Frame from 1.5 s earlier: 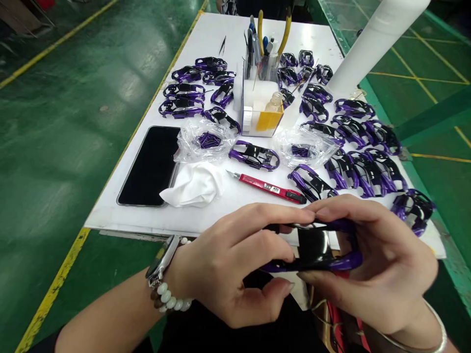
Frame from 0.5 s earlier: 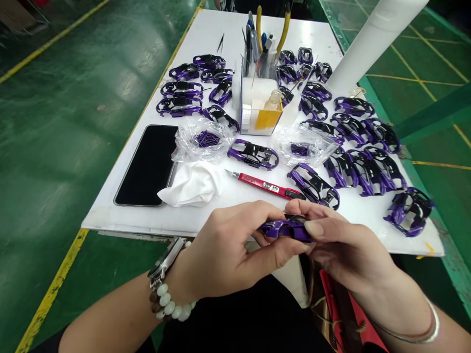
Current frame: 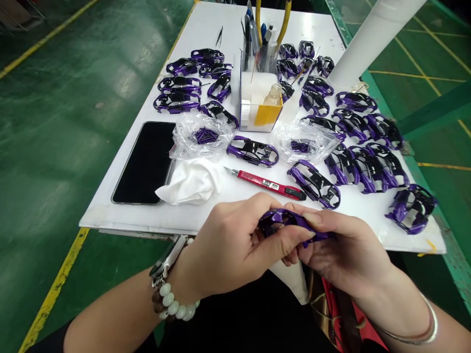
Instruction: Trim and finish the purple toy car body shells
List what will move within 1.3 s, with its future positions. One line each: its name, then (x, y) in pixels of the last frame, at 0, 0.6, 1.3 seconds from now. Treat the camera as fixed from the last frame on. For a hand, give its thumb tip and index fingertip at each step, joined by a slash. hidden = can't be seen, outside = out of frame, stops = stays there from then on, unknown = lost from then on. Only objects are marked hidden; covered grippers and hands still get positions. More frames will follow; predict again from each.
purple and black toy car body shell: (291, 226) (257, 215) (225, 193)
left hand: (305, 231)/(295, 225) (257, 227)/(258, 220) (216, 204)/(219, 203)
right hand: (303, 216)/(307, 231) (296, 230)/(278, 218) (292, 214)/(276, 212)

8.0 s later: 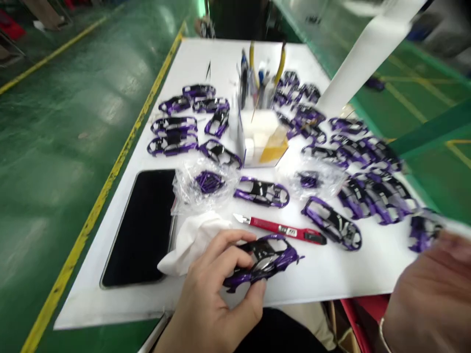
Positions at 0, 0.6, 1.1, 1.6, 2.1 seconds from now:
purple and black toy car body shell: (261, 261) (250, 261) (242, 263) (236, 261) (237, 260)
left hand: (250, 278)/(253, 275) (243, 273)/(243, 274) (232, 274)/(235, 277) (226, 269)/(229, 275) (227, 270)/(229, 275)

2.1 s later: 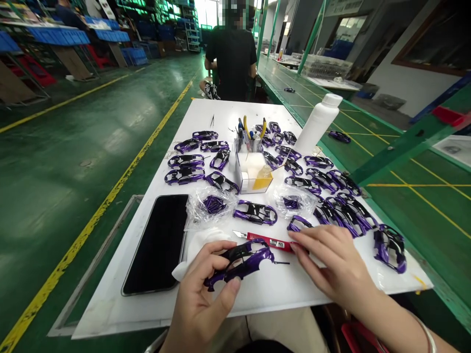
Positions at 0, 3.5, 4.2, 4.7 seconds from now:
left hand: (231, 270)/(233, 275) (236, 274)/(235, 276) (238, 279)/(235, 282) (239, 282)/(237, 282)

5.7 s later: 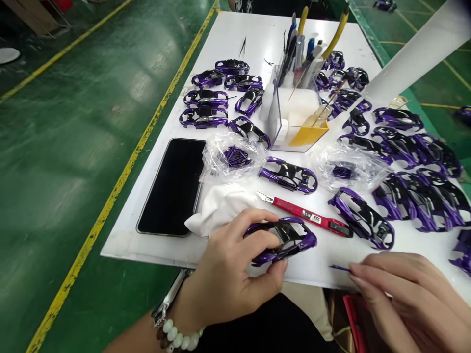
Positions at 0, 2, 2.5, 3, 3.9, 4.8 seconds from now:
purple and black toy car body shell: (280, 240) (293, 262) (291, 260) (292, 259) (302, 279) (296, 273)
left hand: (278, 258)/(282, 253) (287, 285)/(283, 272) (286, 285)/(282, 274) (281, 273)/(282, 270) (310, 316)/(293, 295) (275, 290)/(279, 292)
right hand: (358, 275)/(348, 270) (321, 280)/(304, 302) unknown

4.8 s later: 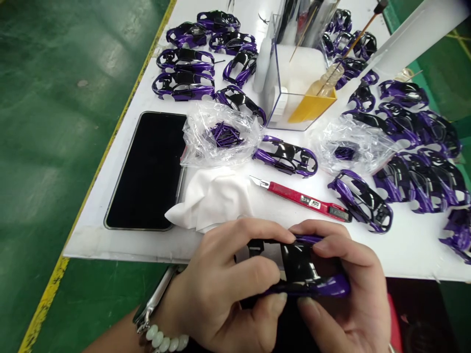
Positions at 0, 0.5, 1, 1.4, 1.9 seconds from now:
purple and black toy car body shell: (296, 267) (294, 258) (293, 256) (290, 252) (288, 255)
left hand: (272, 287)/(276, 290) (275, 279)/(279, 283) (274, 283)/(282, 276) (273, 280)/(280, 273) (268, 281)/(278, 274)
right hand: (296, 293)/(316, 255) (298, 279)/(320, 253) (295, 265)/(323, 252) (294, 256)/(317, 246) (282, 260)/(315, 250)

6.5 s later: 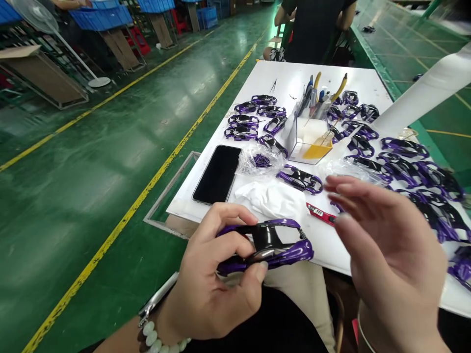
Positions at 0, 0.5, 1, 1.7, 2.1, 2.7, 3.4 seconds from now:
purple and black toy car body shell: (265, 246) (303, 284) (331, 295) (340, 286) (332, 278) (351, 283) (360, 289)
left hand: (252, 259)/(250, 275) (289, 301)/(292, 308) (334, 329)/(327, 316) (321, 316)/(330, 310) (337, 315)/(339, 295) (354, 298)/(348, 296) (362, 325)/(350, 316)
right hand: (323, 215)/(332, 188) (311, 323)/(333, 248) (348, 306)/(357, 263) (347, 288)/(366, 264) (351, 309)/(346, 247) (364, 309)/(348, 256) (396, 340)/(374, 245)

